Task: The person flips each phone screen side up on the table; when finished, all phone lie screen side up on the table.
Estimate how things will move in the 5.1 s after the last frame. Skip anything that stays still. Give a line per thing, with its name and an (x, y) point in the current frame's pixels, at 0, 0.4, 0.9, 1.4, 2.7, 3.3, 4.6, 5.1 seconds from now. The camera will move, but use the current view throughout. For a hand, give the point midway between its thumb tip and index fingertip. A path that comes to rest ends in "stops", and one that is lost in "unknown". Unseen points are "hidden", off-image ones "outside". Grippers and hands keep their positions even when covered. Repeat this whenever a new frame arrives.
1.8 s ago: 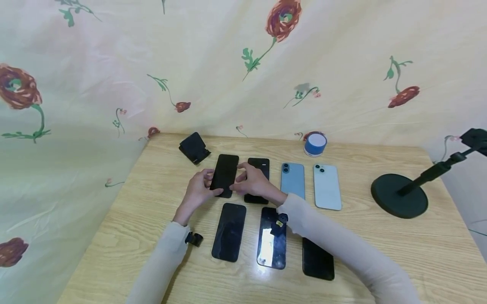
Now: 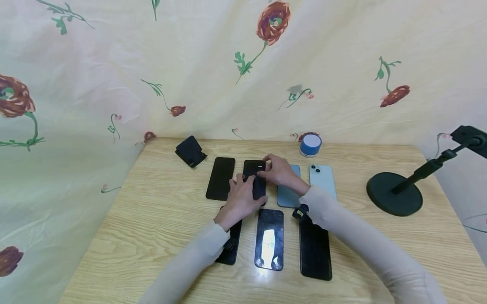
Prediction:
left hand: (268, 186) (271, 188) (269, 188) (270, 188) (270, 186) (273, 182) (268, 177) (260, 177)
right hand: (269, 166) (269, 165) (269, 165) (270, 165) (273, 164) (278, 160) (272, 173) (272, 174)

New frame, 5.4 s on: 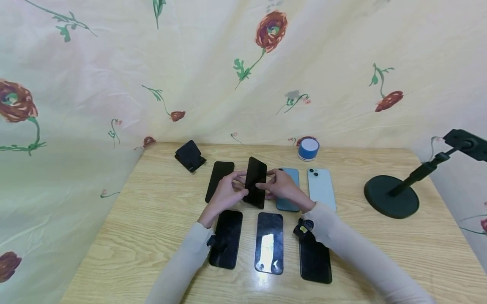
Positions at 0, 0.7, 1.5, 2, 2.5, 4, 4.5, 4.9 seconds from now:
left hand: (256, 182) (254, 187) (253, 191) (255, 188) (265, 189) (303, 194) (306, 195) (307, 197)
right hand: (270, 178) (270, 181) (271, 182) (272, 182) (278, 179) (304, 172) stops

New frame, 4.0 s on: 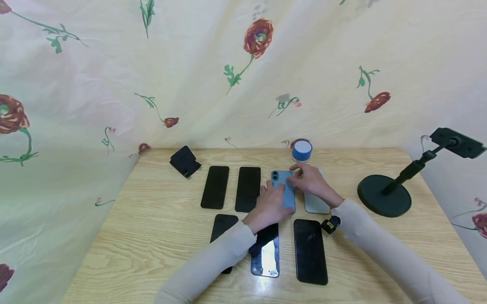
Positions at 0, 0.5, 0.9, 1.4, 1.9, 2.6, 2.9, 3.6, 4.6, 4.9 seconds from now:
left hand: (297, 196) (300, 196) (301, 198) (299, 198) (299, 198) (300, 196) (302, 194) (302, 188) (294, 183) (288, 185)

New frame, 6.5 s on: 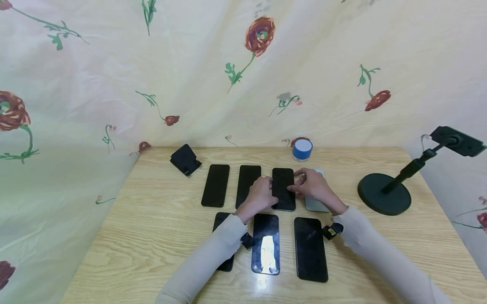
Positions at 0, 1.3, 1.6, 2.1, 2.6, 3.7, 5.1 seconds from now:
left hand: (283, 189) (327, 197) (331, 201) (333, 200) (336, 200) (338, 197) (337, 185)
right hand: (299, 181) (331, 169) (334, 169) (331, 170) (331, 171) (335, 169) (332, 179)

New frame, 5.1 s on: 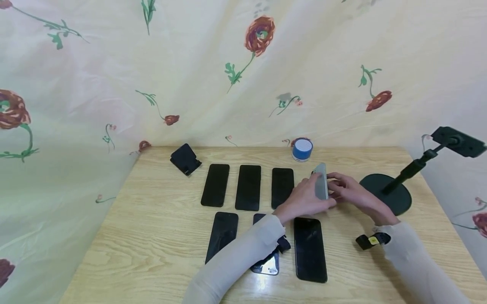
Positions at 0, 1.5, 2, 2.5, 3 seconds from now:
left hand: (337, 186) (315, 183) (315, 185) (316, 187) (318, 187)

